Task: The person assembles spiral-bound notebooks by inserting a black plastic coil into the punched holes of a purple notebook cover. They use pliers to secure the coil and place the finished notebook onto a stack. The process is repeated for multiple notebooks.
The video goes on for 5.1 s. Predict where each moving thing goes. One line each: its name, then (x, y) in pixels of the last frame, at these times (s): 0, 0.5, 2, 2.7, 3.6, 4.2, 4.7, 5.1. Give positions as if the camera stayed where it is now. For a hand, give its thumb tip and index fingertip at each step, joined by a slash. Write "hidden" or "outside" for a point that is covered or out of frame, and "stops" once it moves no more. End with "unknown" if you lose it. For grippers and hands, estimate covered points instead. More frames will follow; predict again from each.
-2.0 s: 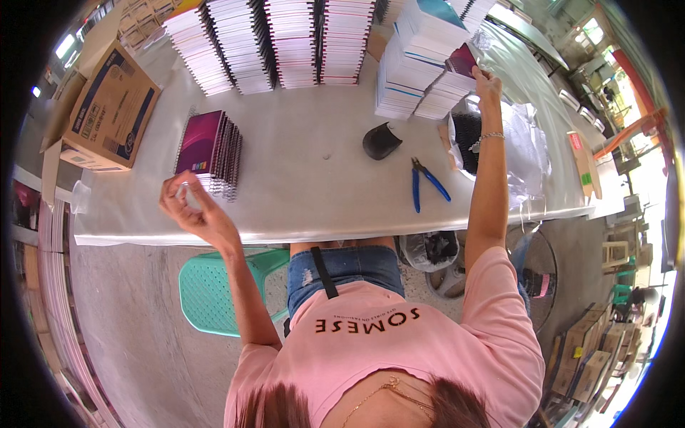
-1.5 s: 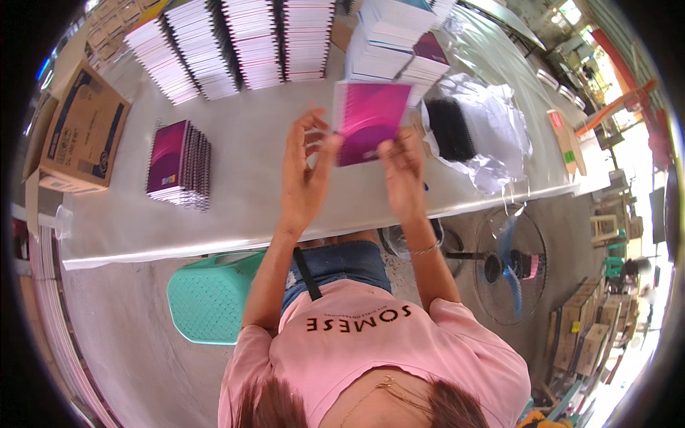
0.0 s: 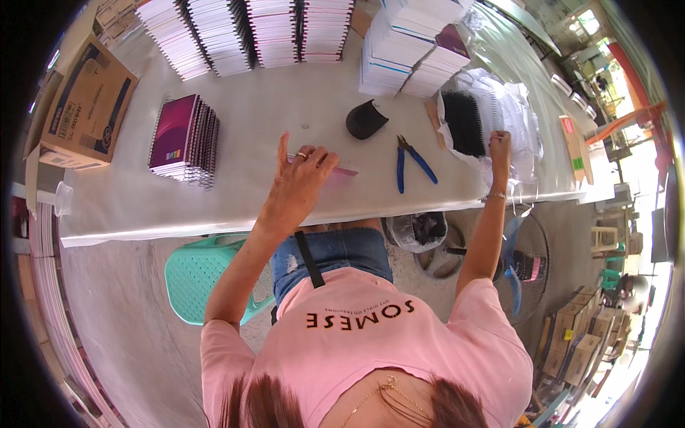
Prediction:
purple notebook: (326, 171) (321, 168) (323, 159) (323, 160) (320, 162) (312, 171) (311, 171) (305, 171)
black spiral coil: (496, 113) (421, 159) (381, 160) (382, 161) (381, 165) (369, 187) (363, 192) (348, 189)
curved black rubber pad: (366, 120) (366, 120) (366, 120) (366, 120) (366, 120) (357, 158) (352, 164) (349, 175)
left hand: (316, 175)/(330, 163) (359, 171)/(334, 158) (355, 166)/(338, 151) (355, 164)/(338, 149) (338, 168)/(303, 144) (331, 182)/(293, 149) (331, 184)/(294, 150) (332, 187)/(292, 140)
right hand: (491, 131)/(493, 133) (441, 134)/(438, 124) (376, 158)/(373, 154) (370, 160)/(372, 154) (364, 150)/(368, 139) (379, 167)/(375, 164) (363, 179)/(360, 172) (362, 179)/(362, 170)

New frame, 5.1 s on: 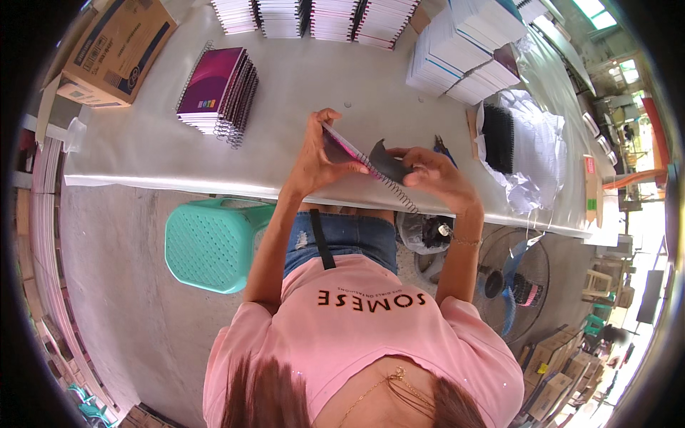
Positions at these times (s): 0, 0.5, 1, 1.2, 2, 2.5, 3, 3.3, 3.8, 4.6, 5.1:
purple notebook: (344, 149) (347, 154) (354, 158) (354, 160) (378, 152) (379, 160) (382, 160) (380, 158) (267, 83) (211, 90) (220, 71)
black spiral coil: (383, 177) (380, 178) (375, 171) (376, 173) (387, 143) (387, 154) (390, 152) (391, 147) (286, 59) (229, 85) (235, 75)
curved black rubber pad: (390, 163) (390, 166) (385, 151) (382, 155) (400, 114) stops
blue-handled pliers: (443, 153) (443, 153) (443, 153) (443, 153) (439, 159) (436, 169) (352, 187) (357, 203) (462, 157) stops
left hand: (367, 171)/(337, 115) (368, 180)/(341, 116) (372, 185)/(350, 118) (373, 186)/(352, 120) (363, 148)/(350, 131) (359, 156)/(359, 147) (348, 159)/(359, 148) (348, 162)/(358, 147) (239, 69)/(252, 53) (240, 39)/(251, 47) (248, 42)/(233, 25)
right hand: (403, 171)/(400, 162) (403, 186)/(400, 175) (405, 167)/(400, 166) (403, 170)/(398, 167) (428, 166)/(450, 147) (418, 182)/(437, 153) (351, 202)/(358, 168) (357, 195)/(352, 172) (450, 159)/(458, 147) (453, 152)/(464, 143) (452, 150)/(464, 142)

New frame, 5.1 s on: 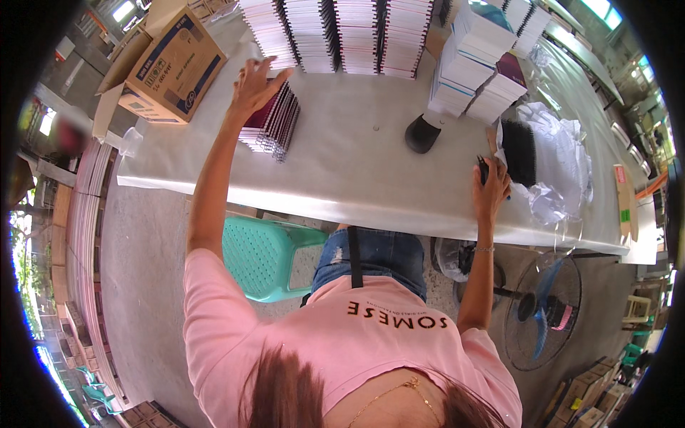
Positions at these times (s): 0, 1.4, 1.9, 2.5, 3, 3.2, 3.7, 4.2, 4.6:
purple notebook: (511, 68) (511, 68) (508, 69) (438, 136) (390, 173) (385, 172) (385, 172) (386, 166) (387, 166)
black spiral coil: hidden hidden hidden hidden (533, 151) (530, 150) (558, 146) (443, 171) (442, 177)
left hand: (282, 78)/(269, 64) (284, 109)/(239, 73) (391, 141)/(376, 92) (421, 141)/(424, 128) (403, 181)/(393, 161) (418, 184)/(394, 162) (413, 176)/(396, 162) (414, 177)/(399, 158) (413, 177)/(399, 155)
right hand: (474, 167)/(484, 158) (517, 108)/(520, 103) (515, 75)/(513, 79) (487, 154)/(493, 145) (530, 168)/(532, 172) (530, 168)/(532, 168) (557, 161)/(565, 156) (437, 175)/(434, 159) (432, 178)/(427, 167)

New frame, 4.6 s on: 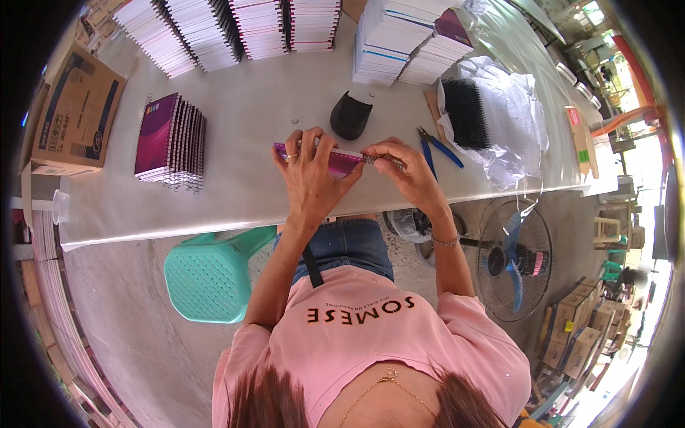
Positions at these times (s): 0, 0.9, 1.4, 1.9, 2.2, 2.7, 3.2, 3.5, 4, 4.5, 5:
purple notebook: (321, 160) (317, 151) (309, 160) (307, 166) (310, 168) (310, 170) (315, 171) (315, 171) (317, 172) (317, 173) (321, 176)
black spiral coil: (386, 162) (381, 144) (373, 173) (374, 190) (364, 190) (363, 193) (355, 184) (354, 185) (364, 188) (351, 186) (343, 182)
curved black rubber pad: (350, 116) (350, 116) (349, 116) (355, 155) (363, 166) (358, 173) (360, 168) (359, 164) (357, 164) (354, 169) (352, 168)
left hand: (353, 165)/(333, 145) (328, 150)/(306, 125) (330, 169)/(297, 143) (331, 179)/(294, 149) (335, 182)/(298, 148) (335, 184)/(299, 151) (335, 185)/(298, 142) (337, 185)/(295, 136) (340, 189)/(288, 126) (342, 191)/(289, 125) (343, 193)/(297, 127)
right hand: (375, 164)/(368, 153) (369, 148)/(369, 142) (359, 140)/(363, 126) (391, 161)/(369, 160) (382, 182)/(374, 174) (367, 186)/(371, 174) (368, 183)/(372, 176) (372, 184)/(372, 174) (369, 186)/(372, 174) (369, 183)/(366, 175) (366, 178)/(367, 176)

